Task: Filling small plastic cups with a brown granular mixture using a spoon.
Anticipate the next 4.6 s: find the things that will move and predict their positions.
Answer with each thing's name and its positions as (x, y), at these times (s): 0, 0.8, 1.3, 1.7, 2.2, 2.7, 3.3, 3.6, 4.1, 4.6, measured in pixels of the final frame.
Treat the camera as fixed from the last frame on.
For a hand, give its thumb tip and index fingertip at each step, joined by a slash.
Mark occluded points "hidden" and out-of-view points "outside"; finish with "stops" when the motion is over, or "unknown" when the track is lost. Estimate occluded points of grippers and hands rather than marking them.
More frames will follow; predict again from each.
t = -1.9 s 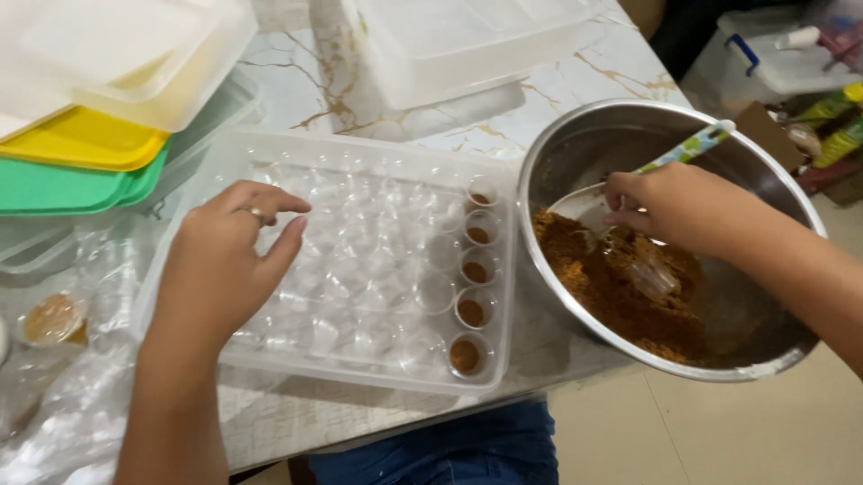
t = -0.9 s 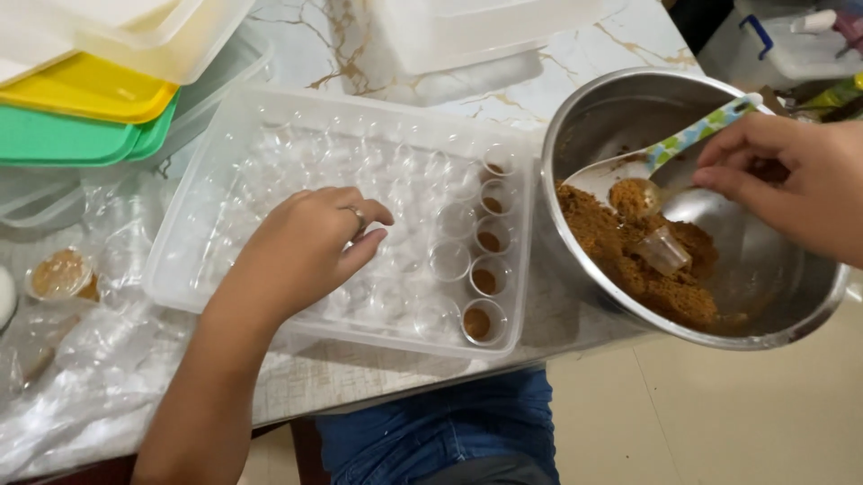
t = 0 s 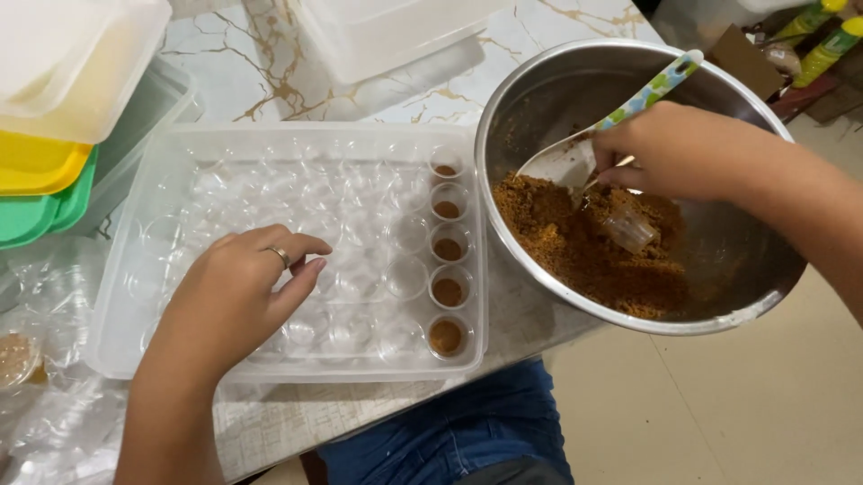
small gold spoon: (588, 186) (519, 236) (373, 298) (490, 225) (620, 145) (609, 136) (594, 125) (480, 263) (364, 313) hidden
left hand: (317, 267)/(321, 257) (321, 295)/(321, 285) (282, 250)/(277, 249) (296, 243)/(286, 248) (372, 308)/(390, 287) (374, 282)/(385, 264) (343, 276)/(347, 261) (313, 256)/(312, 248) (307, 256)/(305, 250) (349, 302)/(346, 284)
right hand: (603, 184)/(607, 169) (547, 226)/(550, 210) (435, 275)/(407, 262) (465, 301)/(477, 298) (676, 148)/(683, 140) (578, 171)/(585, 159) (628, 123)/(634, 105) (519, 251)/(510, 226) (438, 302)/(419, 291) (489, 281)/(483, 266)

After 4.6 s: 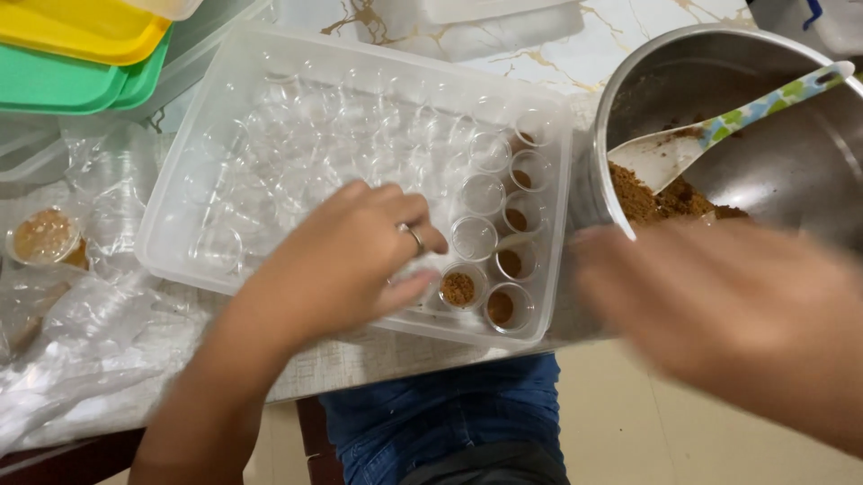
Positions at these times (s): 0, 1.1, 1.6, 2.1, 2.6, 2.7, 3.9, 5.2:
clear plastic cup with crumb-smeared base: hidden (717, 247) (730, 160) outside (838, 143) outside hidden hidden
small clear plastic cup: (460, 287) (472, 269) (495, 211) (801, 163) (763, 169) (755, 172) hidden hidden
left hand: (436, 273)/(434, 255) (461, 258)/(437, 245) (478, 149)/(496, 186) (810, 124)/(729, 158) (735, 206)/(696, 152) (723, 213)/(689, 164) (728, 229)/(792, 181) (801, 235)/(841, 189)
right hand: (613, 284)/(610, 267) (734, 234)/(695, 222) (756, 200)/(770, 184) outside (857, 184)/outside outside outside/(729, 123) (856, 135)/(744, 124)

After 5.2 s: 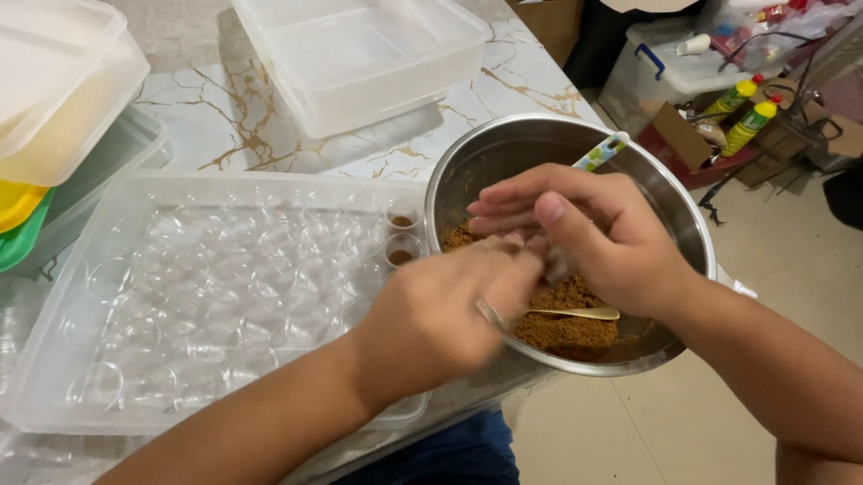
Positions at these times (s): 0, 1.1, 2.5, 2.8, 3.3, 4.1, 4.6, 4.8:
small gold spoon: (561, 313) (561, 313) (561, 313) (561, 313) (532, 303) (507, 301) (539, 225) (526, 224)
clear plastic cup with crumb-smeared base: hidden (670, 220) (545, 272) (548, 266) (553, 258) stops
small clear plastic cup: hidden (506, 270) hidden (337, 379) stops
left hand: (522, 281)/(526, 246) (507, 301)/(517, 240) (298, 389)/(342, 351) (310, 384)/(351, 352) (310, 401)/(324, 359) (298, 274)/(311, 260) (318, 374)/(325, 345) (329, 367)/(336, 339)
right hand: (545, 200)/(494, 197) (741, 275)/(614, 135) (499, 295)/(484, 220) (500, 287)/(485, 218) (586, 324)/(576, 308) (564, 284)/(562, 286) (607, 231)/(576, 198) (582, 215)/(553, 192)

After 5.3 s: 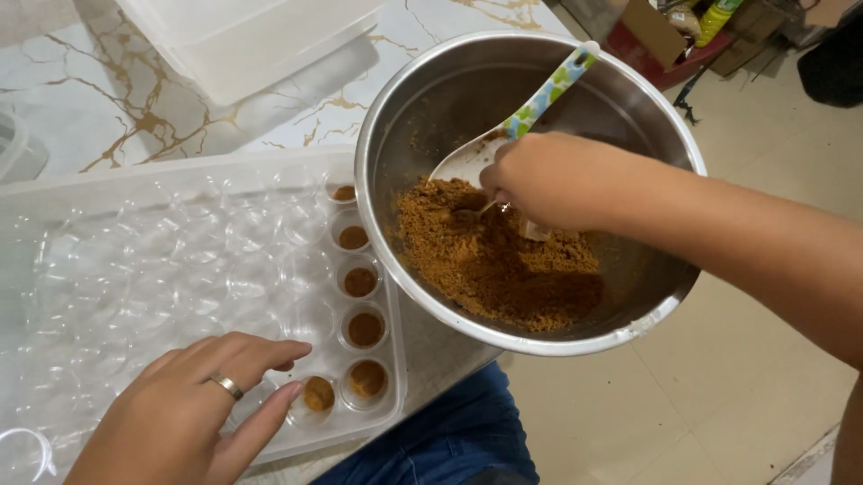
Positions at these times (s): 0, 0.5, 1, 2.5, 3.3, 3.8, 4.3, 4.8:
small gold spoon: (489, 205) (510, 198) (502, 196) (515, 188) (510, 208) (493, 200) (520, 193) (512, 208)
left hand: (289, 396)/(297, 360) (269, 392)/(277, 356) (272, 390)/(277, 353) (265, 370)/(267, 339) (271, 358)/(274, 329) (278, 352)/(281, 326) (276, 352)/(280, 323) (259, 359)/(281, 319)
right hand: (514, 202)/(495, 194) (527, 187)/(518, 176) (525, 187)/(522, 181) (536, 178)/(523, 166) (541, 195)/(531, 181) (518, 191)/(511, 189) (544, 186)/(531, 172) (552, 197)/(544, 187)

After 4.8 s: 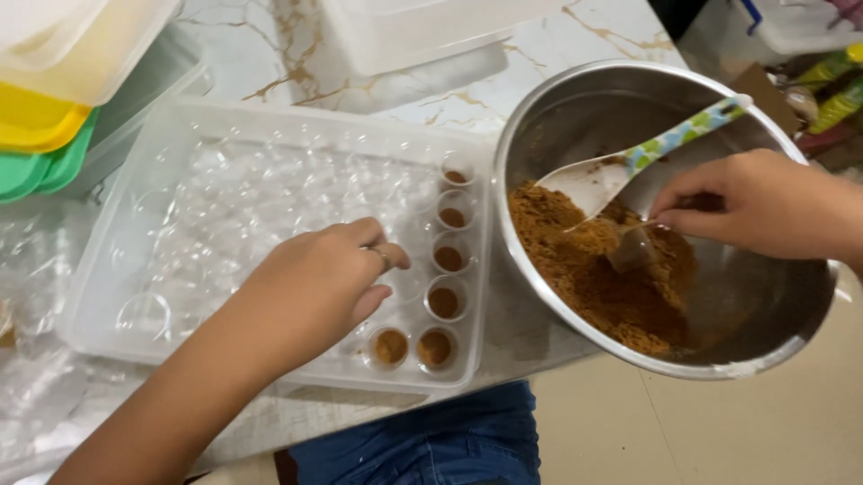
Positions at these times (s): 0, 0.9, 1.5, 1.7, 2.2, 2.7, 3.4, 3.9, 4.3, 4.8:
small gold spoon: (634, 226) (669, 218) (838, 151) (833, 150) (705, 280) (677, 267) stops
clear plastic cup with crumb-smeared base: (630, 249) (630, 249) (630, 249) (630, 249) (630, 249) (644, 221) (661, 101) (596, 154) (622, 133) (639, 173)
small clear plastic cup: (398, 287) (523, 229) (606, 190) (612, 185) (617, 167) (609, 145) (596, 175) (583, 182) (605, 156) (625, 197)
left hand: (382, 298)/(404, 269) (401, 233)/(374, 237) (604, 162)/(561, 176) (625, 163)/(576, 164) (625, 152)/(578, 166) (641, 82)/(617, 128) (594, 73)/(633, 127) (573, 36)/(611, 69) (524, 37)/(618, 81) (618, 213)/(668, 125)
right hand: (669, 227)/(659, 217) (704, 216)/(705, 206) (740, 179)/(743, 169) (725, 225)/(716, 200) (664, 280)/(681, 281) (669, 220)/(668, 215) (723, 112)/(737, 97) (622, 202)/(578, 79) (600, 129)/(582, 43) (631, 157)/outside

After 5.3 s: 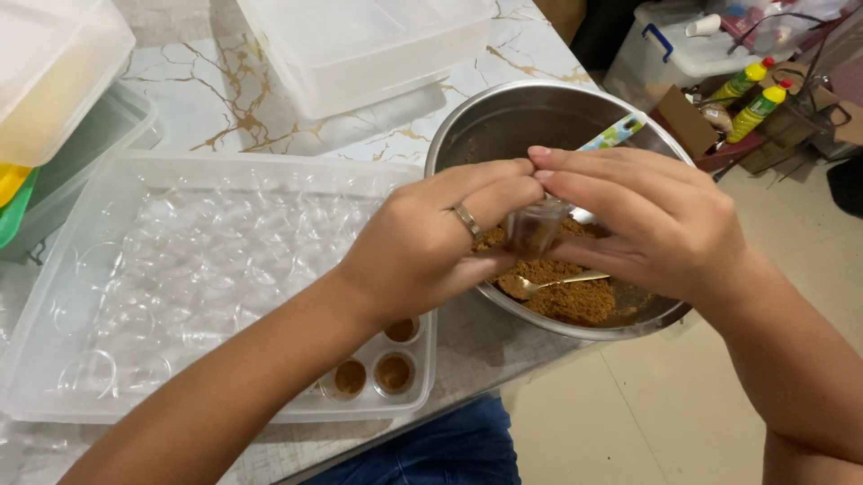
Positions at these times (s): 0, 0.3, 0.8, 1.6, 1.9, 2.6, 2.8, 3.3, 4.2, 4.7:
clear plastic cup with crumb-smeared base: (537, 220) (529, 215) (526, 221) (523, 228) (525, 233) (554, 197) (557, 199) (530, 204) (545, 197) (586, 206)
small clear plastic cup: (533, 234) (524, 232) (522, 236) (520, 241) (522, 244) (529, 216) (530, 220) (510, 214) (512, 213) (398, 249)
left hand: (512, 257)/(535, 188) (506, 253)/(533, 179) (498, 257)/(533, 183) (494, 266)/(521, 201) (500, 266)/(523, 208) (527, 257)/(505, 147) (528, 260)/(504, 163) (503, 247)/(505, 182) (492, 246)/(522, 182) (392, 285)/(409, 210)
right hand: (542, 238)/(548, 172) (532, 248)/(543, 169) (532, 251)/(543, 174) (525, 257)/(535, 181) (525, 261)/(536, 186) (573, 217)/(580, 199) (570, 221)/(581, 197) (544, 249)/(535, 172) (565, 226)/(555, 162) (571, 241)/(584, 170)

